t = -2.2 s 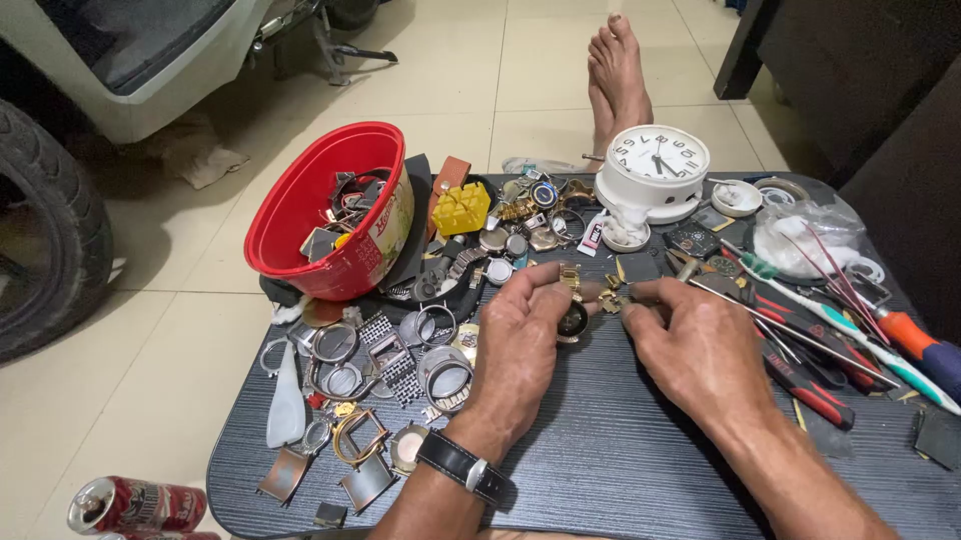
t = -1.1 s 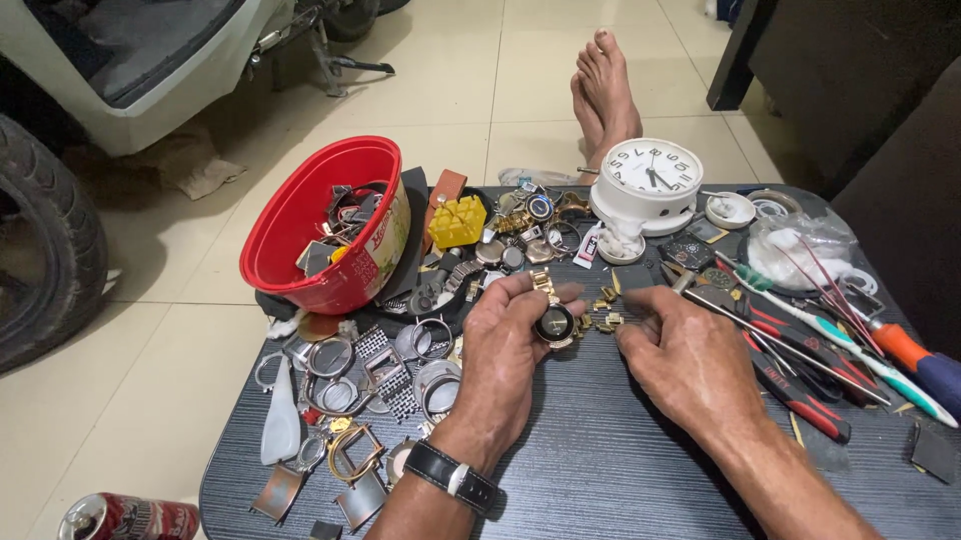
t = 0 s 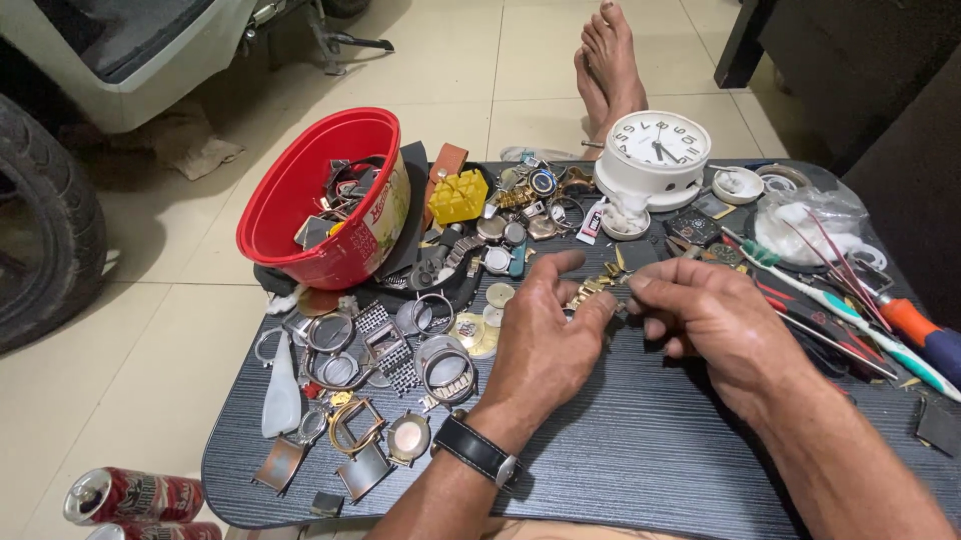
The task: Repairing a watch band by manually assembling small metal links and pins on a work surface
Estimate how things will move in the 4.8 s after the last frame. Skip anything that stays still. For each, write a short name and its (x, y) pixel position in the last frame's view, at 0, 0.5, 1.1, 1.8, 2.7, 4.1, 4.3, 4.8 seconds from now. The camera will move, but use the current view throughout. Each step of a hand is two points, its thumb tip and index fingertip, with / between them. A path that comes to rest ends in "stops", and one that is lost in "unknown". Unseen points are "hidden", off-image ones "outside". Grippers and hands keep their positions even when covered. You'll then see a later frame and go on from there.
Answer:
gold wristwatch with black dial: (586, 297) (566, 294) (570, 285) (582, 284) (593, 313) (596, 306) (603, 312) (588, 300)
small gold band link piece: (631, 305) (618, 296) (609, 283) (613, 292) (614, 299) (620, 300) (616, 305) hidden
left hand: (602, 303)/(577, 260) (584, 288)/(555, 250) (582, 276)/(566, 252) (575, 284)/(558, 229) (604, 314)/(597, 317) (599, 304)/(602, 296) (594, 296)/(600, 297) (565, 281)/(569, 279)
right hand: (641, 284)/(630, 290) (629, 304)/(627, 287) (613, 293)/(613, 279) (624, 297)/(614, 286) (638, 292)/(631, 278) (638, 289)/(628, 275) (635, 297)/(623, 283) (610, 297)/(601, 280)

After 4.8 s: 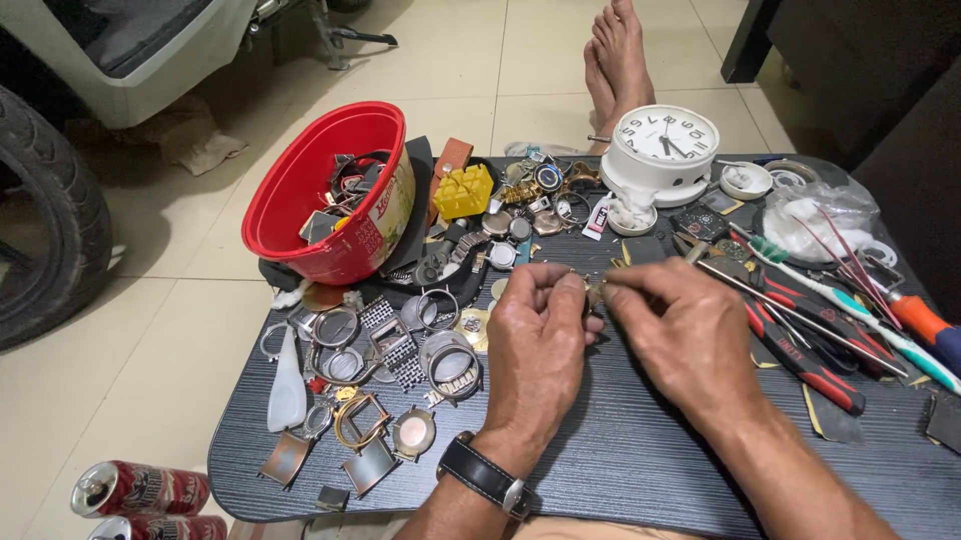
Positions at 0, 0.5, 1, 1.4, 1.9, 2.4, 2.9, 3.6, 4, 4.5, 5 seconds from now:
gold wristwatch with black dial: (592, 300) (595, 304) (596, 305) (604, 312) (611, 314) (611, 317) (615, 323) (601, 307) (602, 308) (611, 306) (613, 309)
left hand: (569, 281)/(573, 279) (572, 285)/(578, 283) (589, 293)/(592, 289) (598, 300)/(603, 295) (610, 312)/(617, 316) (612, 315)/(617, 323) (611, 322)/(613, 338) (593, 296)/(598, 305) (590, 291)/(601, 302) (600, 295)/(606, 302) (601, 298)/(601, 304)
right hand: (614, 297)/(605, 279) (638, 314)/(620, 297) (642, 312)/(639, 286) (644, 290)/(644, 278) (653, 309)/(635, 282) (650, 316)/(652, 280) (649, 317)/(652, 275) (655, 307)/(664, 298) (654, 309)/(657, 312) (637, 297)/(631, 274) (630, 312)/(616, 293)

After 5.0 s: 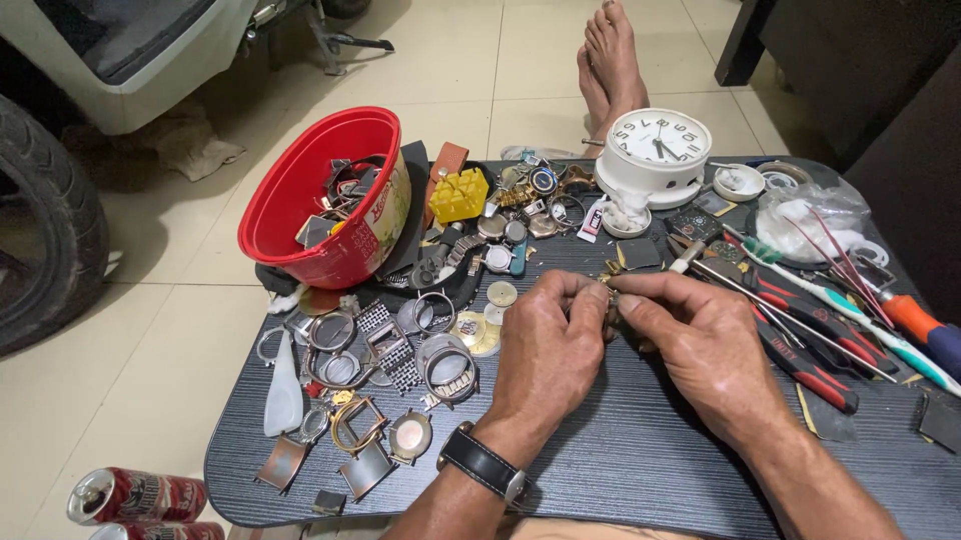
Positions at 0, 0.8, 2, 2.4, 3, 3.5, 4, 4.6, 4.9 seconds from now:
gold wristwatch with black dial: (610, 307) (598, 305) (599, 304) (597, 305) stops
left hand: (597, 296)/(599, 303) (588, 285)/(593, 297) (587, 287)/(592, 298) (587, 287)/(592, 300) (575, 285)/(580, 292) (575, 286)/(577, 292) (573, 284)/(577, 292) (575, 284)/(580, 292) (580, 287)/(587, 295)
right hand: (627, 311)/(613, 291) (622, 301)/(635, 276) (629, 296)/(633, 280) (626, 294)/(625, 287) (602, 315)/(605, 307) (597, 319)/(603, 315) (602, 316)/(604, 317) (612, 314)/(603, 315) (615, 308)/(607, 315)

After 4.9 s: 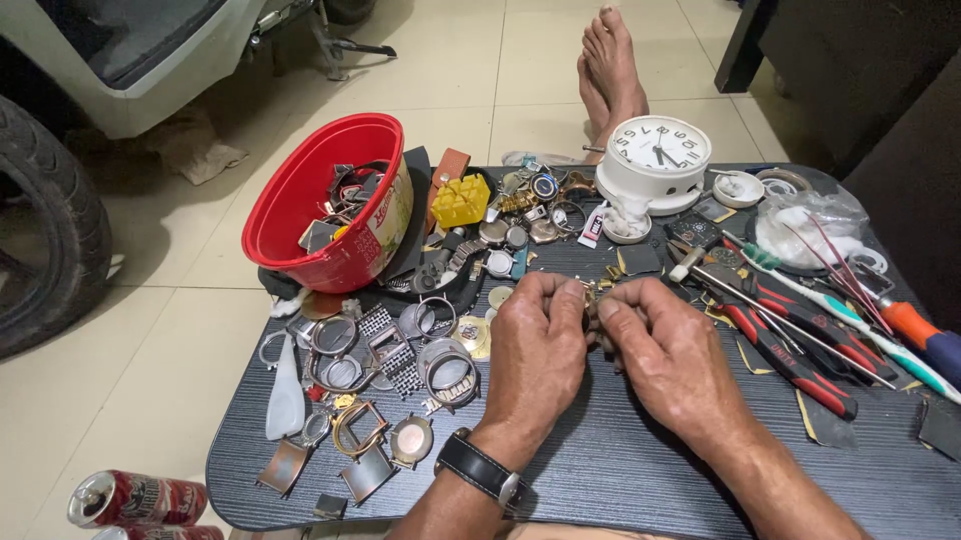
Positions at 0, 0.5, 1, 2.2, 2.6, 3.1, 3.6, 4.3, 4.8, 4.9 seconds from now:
right hand: (611, 313)/(603, 320) (609, 311)/(601, 319) (606, 310)/(599, 320) (612, 313)/(604, 322) (613, 312)/(606, 323) (623, 310)/(616, 319) (631, 303)/(627, 294) (620, 316)/(618, 318) stops

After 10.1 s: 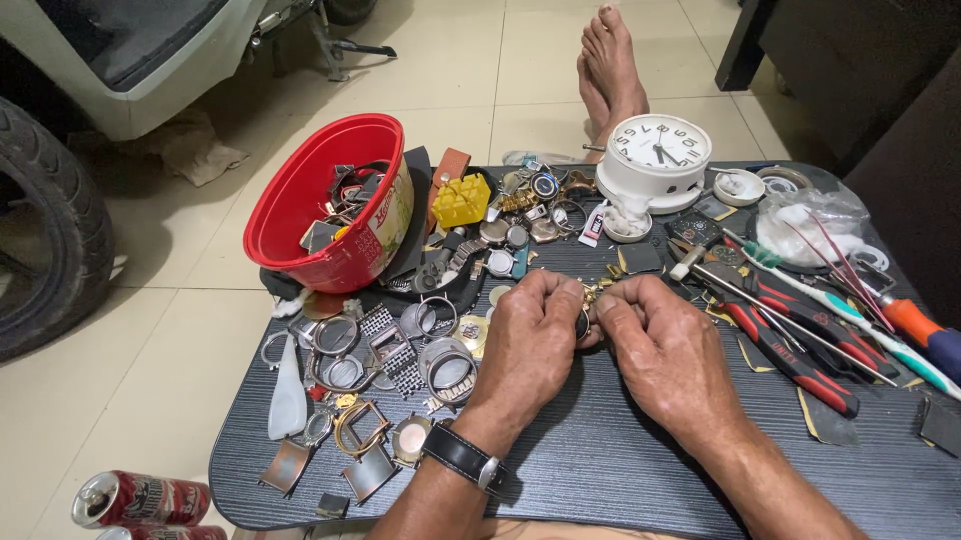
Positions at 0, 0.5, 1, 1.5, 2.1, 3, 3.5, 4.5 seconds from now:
left hand: (565, 286)/(582, 304) (562, 289)/(579, 303) (563, 287)/(578, 304) (579, 288)/(586, 306) (593, 301)/(597, 314) (581, 295)/(592, 313) stops
right hand: (606, 307)/(595, 315) (605, 304)/(593, 310) (603, 306)/(595, 309) (632, 293)/(623, 296) (622, 294)/(615, 286) (628, 303)/(619, 304) (616, 315)/(613, 322) (606, 323)/(598, 327)

